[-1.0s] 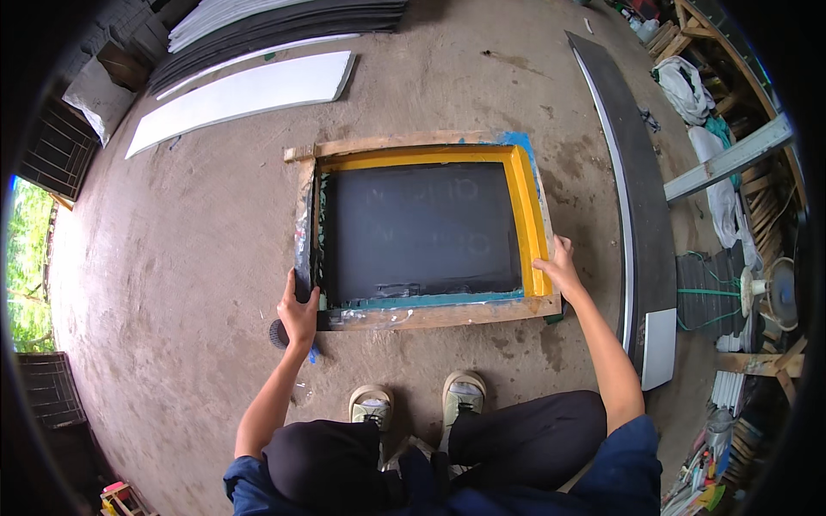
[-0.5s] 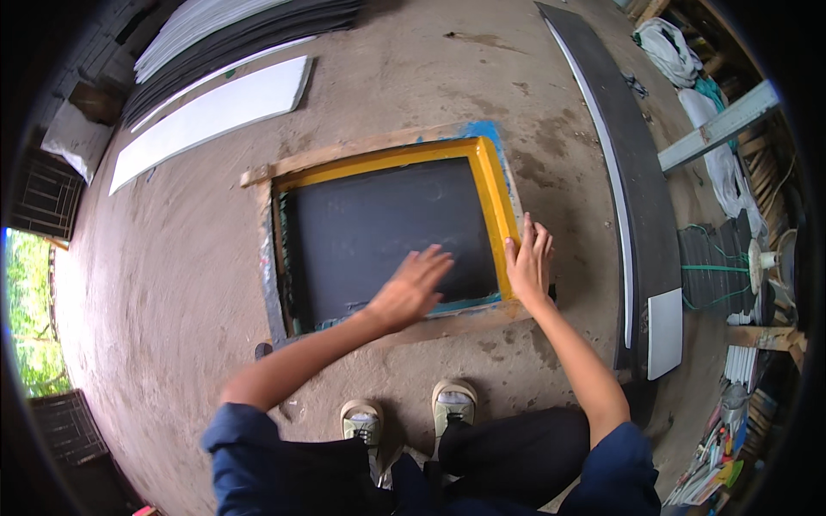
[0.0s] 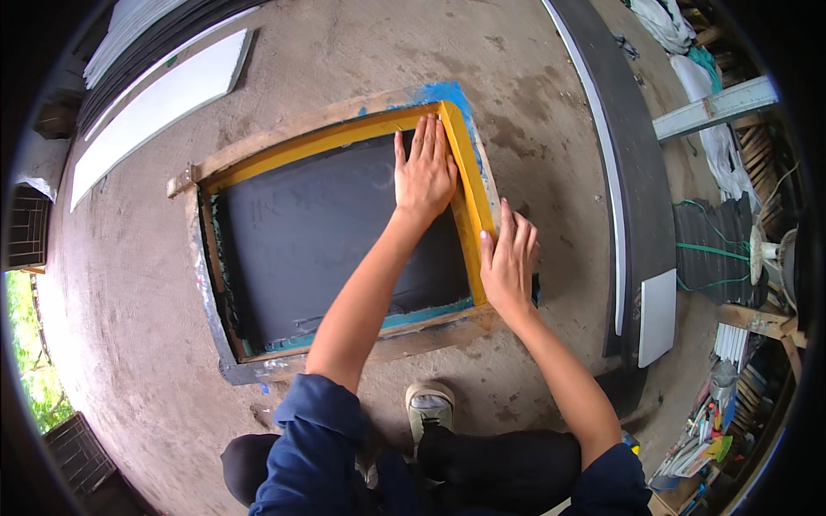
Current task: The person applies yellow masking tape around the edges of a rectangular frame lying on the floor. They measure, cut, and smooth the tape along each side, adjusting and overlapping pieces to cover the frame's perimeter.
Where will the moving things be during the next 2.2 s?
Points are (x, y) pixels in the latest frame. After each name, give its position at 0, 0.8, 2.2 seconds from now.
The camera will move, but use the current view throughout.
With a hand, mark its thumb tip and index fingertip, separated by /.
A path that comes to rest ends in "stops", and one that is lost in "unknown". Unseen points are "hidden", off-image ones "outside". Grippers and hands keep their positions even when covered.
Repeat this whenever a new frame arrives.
left hand: (449, 161)/(437, 124) (451, 307)/(484, 296) (244, 375)/(240, 369)
right hand: (484, 234)/(507, 203) (494, 224)/(507, 204) (229, 358)/(208, 353)

